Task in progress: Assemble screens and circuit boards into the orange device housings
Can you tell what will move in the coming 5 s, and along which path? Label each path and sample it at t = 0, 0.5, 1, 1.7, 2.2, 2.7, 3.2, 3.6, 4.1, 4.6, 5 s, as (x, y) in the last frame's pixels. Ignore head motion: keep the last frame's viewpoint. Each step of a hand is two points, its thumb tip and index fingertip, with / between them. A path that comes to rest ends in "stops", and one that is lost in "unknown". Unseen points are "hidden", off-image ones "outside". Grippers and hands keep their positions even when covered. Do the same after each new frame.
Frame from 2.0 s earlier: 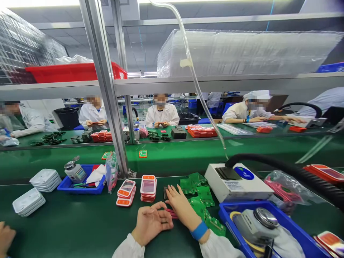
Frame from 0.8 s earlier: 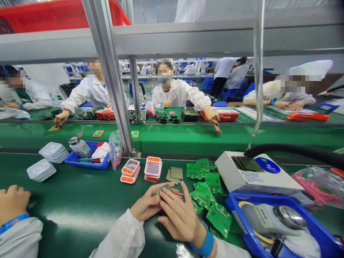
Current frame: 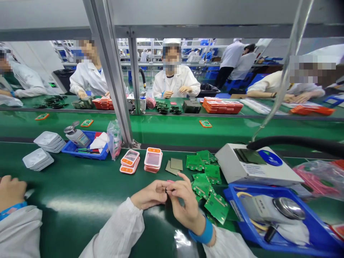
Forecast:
gray-green LCD screen: (168, 195) (168, 197) (168, 199) (168, 201) (173, 204) (167, 208) (168, 209) (169, 209) (169, 211) (163, 190) (167, 189)
clear protective film: hidden hidden hidden hidden (174, 199) (185, 203) (189, 204) (190, 204) (188, 189) (198, 196) (193, 244)
right hand: (173, 190)/(170, 196) (172, 189)/(168, 191) (171, 189)/(166, 189) (171, 187)/(168, 189) (180, 192)/(187, 190) (190, 194)/(195, 186) (191, 191)/(195, 184) (192, 190)/(197, 184) (197, 182)/(200, 176) (200, 188)/(212, 189) (201, 231)/(215, 242)

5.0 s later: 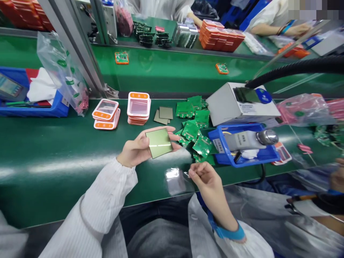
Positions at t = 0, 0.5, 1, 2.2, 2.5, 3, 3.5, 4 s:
gray-green LCD screen: (159, 143) (161, 143) (161, 143) (163, 144) (169, 172) (183, 198) (184, 174) (180, 172)
clear protective film: (180, 179) (176, 181) (176, 181) (173, 175) (175, 185) stops
left hand: (149, 140)/(173, 131) (153, 139)/(173, 129) (154, 139)/(173, 129) (157, 146)/(174, 130) (159, 165)/(176, 157) (162, 173)/(188, 180) (177, 181)/(156, 153) (185, 184)/(154, 155)
right hand: (189, 170)/(199, 174) (185, 171)/(192, 176) (185, 173)/(189, 178) (157, 199)/(161, 174) (202, 178)/(189, 154) (226, 234)/(178, 182) (197, 179)/(176, 156) (189, 182)/(174, 150)

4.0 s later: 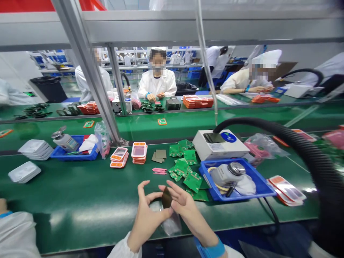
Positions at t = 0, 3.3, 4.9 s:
gray-green LCD screen: (167, 198) outside outside
orange device housing: (139, 150) outside outside
left hand: (170, 208)/(149, 184) (233, 252)/(225, 246) (249, 249)/outside
right hand: (170, 203)/(164, 181) (282, 251)/(272, 244) outside

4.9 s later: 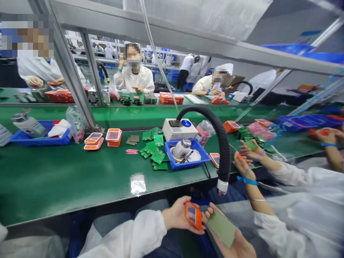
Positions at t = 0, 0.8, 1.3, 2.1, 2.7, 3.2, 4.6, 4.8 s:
gray-green LCD screen: (222, 228) (136, 175) (127, 174) (150, 163) (132, 172) stops
orange device housing: (193, 215) (129, 184) (128, 177) (122, 172) (129, 174) (128, 174) (133, 172) (134, 173)
left hand: (190, 197)/(198, 207) (132, 208)/(142, 174) (135, 188)/(136, 173) (118, 168)/(124, 161) (125, 164)/(132, 164) (125, 165)/(132, 164) (127, 160)/(134, 160) (129, 160)/(136, 161)
right hand: (235, 223)/(214, 210) (134, 192)/(136, 163) (122, 188)/(125, 159) (151, 157)/(150, 154) (128, 168)/(144, 155) (128, 173)/(140, 158) (136, 177)/(132, 162) (137, 179)/(131, 164)

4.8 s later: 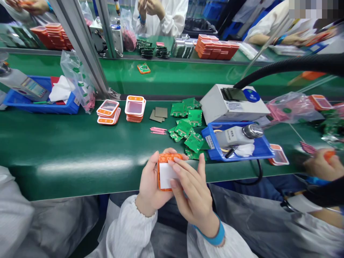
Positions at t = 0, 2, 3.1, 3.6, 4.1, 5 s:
gray-green LCD screen: (169, 176) (145, 165) (151, 177) (154, 188) (158, 189) (157, 191)
orange device housing: (170, 172) (145, 161) (151, 174) (154, 182) (157, 184) (157, 187)
pink connector strip: hidden hidden (169, 149) (150, 171) (153, 173) (162, 173)
left hand: (160, 150)/(172, 154) (149, 156)/(150, 150) (156, 169)/(150, 157) (162, 171)/(155, 160) (160, 174)/(152, 157) (153, 170)/(156, 160)
right hand: (175, 181)/(173, 166) (161, 151)/(156, 153) (167, 143)/(165, 137) (167, 168)/(157, 177) (171, 173)/(159, 182) (175, 173)/(172, 179)

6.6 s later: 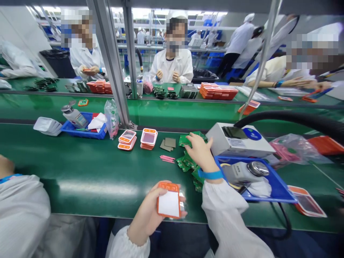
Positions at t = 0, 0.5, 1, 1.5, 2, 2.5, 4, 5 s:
gray-green LCD screen: (169, 204) (163, 194) (161, 195) (154, 197) (153, 206) hidden hidden (167, 158)
orange device housing: (169, 200) (163, 191) (161, 191) (159, 195) (161, 202) (163, 204) (162, 180) (165, 159)
pink connector strip: (171, 191) (165, 183) hidden hidden hidden hidden hidden hidden
green circuit board: (186, 141) (187, 142) (174, 190) (167, 191) (168, 201) (166, 205) (163, 181) hidden
left hand: (168, 189)/(170, 183) (161, 182)/(164, 179) (159, 180)/(160, 172) (158, 186)/(157, 175) (157, 192)/(159, 179) (160, 193)/(165, 179) (159, 167)/(162, 157) (164, 170)/(162, 149)
right hand: (188, 145)/(184, 139) (190, 140)/(183, 139) (166, 170)/(160, 170) (170, 184)/(170, 169) (171, 213)/(177, 177) (169, 220)/(168, 189) (163, 195)/(161, 178) (173, 152)/(161, 152)

